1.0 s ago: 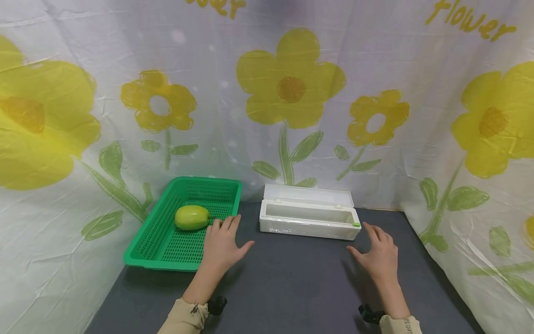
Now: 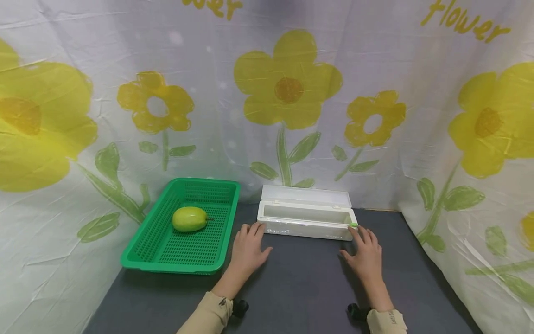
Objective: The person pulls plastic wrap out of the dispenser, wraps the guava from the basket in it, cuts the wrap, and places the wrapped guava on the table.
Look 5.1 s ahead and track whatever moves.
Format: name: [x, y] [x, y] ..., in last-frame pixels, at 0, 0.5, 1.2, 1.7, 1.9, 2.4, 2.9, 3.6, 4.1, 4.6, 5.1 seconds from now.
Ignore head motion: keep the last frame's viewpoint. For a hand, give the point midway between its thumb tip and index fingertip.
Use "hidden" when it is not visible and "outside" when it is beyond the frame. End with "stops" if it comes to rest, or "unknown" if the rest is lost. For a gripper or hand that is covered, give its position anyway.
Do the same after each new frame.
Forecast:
clear plastic wrap: [306, 226] [306, 226] [306, 226] [307, 227] [308, 227] [308, 226] [309, 223] [310, 221] [311, 217] [310, 212] [311, 208]
left hand: [263, 235] [266, 228] [267, 229] [265, 226] [265, 224] [265, 226] [265, 222] [264, 218] [265, 213] [264, 209] [266, 202]
right hand: [341, 240] [339, 238] [338, 235] [338, 234] [339, 233] [342, 230] [345, 226] [349, 223] [351, 218] [351, 213] [353, 208]

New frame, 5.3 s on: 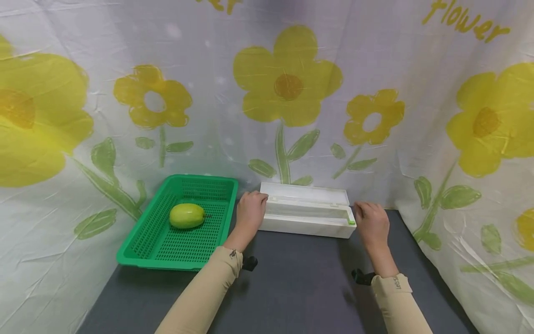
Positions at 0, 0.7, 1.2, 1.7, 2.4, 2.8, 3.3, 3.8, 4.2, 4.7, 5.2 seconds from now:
clear plastic wrap: [310, 204] [311, 201] [312, 198] [312, 196] [314, 193] [314, 191] [314, 189] [314, 191] [314, 194] [315, 200] [316, 208]
left hand: [263, 198] [266, 189] [267, 183] [267, 178] [268, 172] [268, 169] [267, 166] [267, 168] [267, 172] [267, 182] [264, 196]
right hand: [351, 204] [356, 200] [359, 195] [361, 190] [364, 183] [365, 180] [367, 175] [367, 178] [368, 183] [373, 193] [377, 208]

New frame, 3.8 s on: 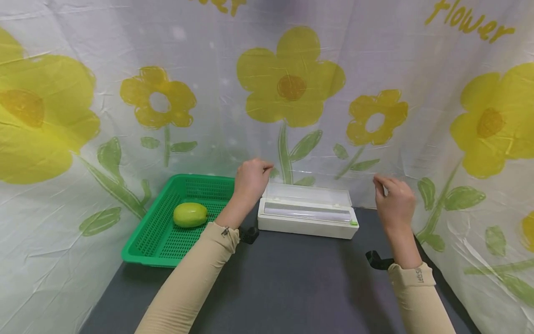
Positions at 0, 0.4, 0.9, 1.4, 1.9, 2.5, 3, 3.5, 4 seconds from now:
clear plastic wrap: [316, 191] [316, 194] [317, 200] [318, 208] [318, 220] [318, 233] [316, 244] [315, 252] [313, 258]
left hand: [270, 168] [270, 172] [269, 182] [267, 196] [264, 216] [263, 242] [261, 265] [260, 281] [260, 288]
right hand: [370, 178] [370, 184] [375, 194] [379, 208] [380, 226] [380, 254] [378, 273] [374, 288] [367, 298]

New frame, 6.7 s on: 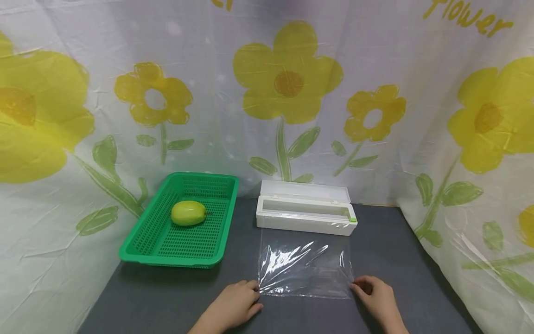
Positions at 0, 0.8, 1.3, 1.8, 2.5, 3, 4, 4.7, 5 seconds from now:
left hand: [254, 306] [255, 305] [255, 306] [255, 291] [237, 252] [213, 229] [192, 211] [187, 204] [184, 204]

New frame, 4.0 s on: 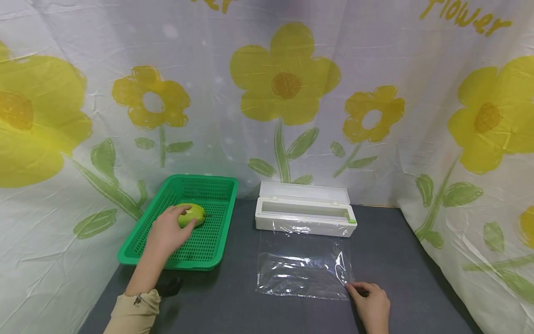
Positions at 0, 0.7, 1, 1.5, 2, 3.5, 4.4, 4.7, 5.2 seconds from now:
left hand: [190, 213] [186, 206] [183, 206] [182, 201] [185, 201] [183, 214] [183, 214] [183, 210] [183, 207]

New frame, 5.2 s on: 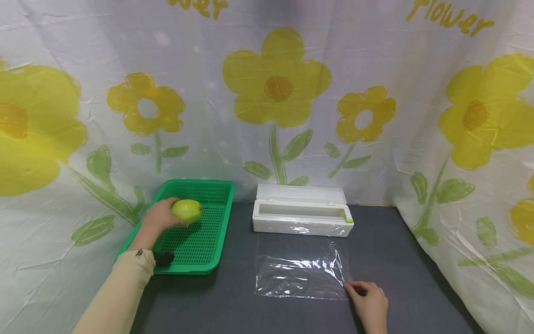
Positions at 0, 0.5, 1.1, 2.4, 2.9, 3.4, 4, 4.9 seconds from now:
green guava: [186, 212] [188, 206] [195, 203] [224, 211] [240, 216] [260, 229] [271, 235] [297, 247]
left hand: [180, 211] [184, 207] [189, 204] [216, 211] [234, 217] [252, 229] [264, 236] [289, 248]

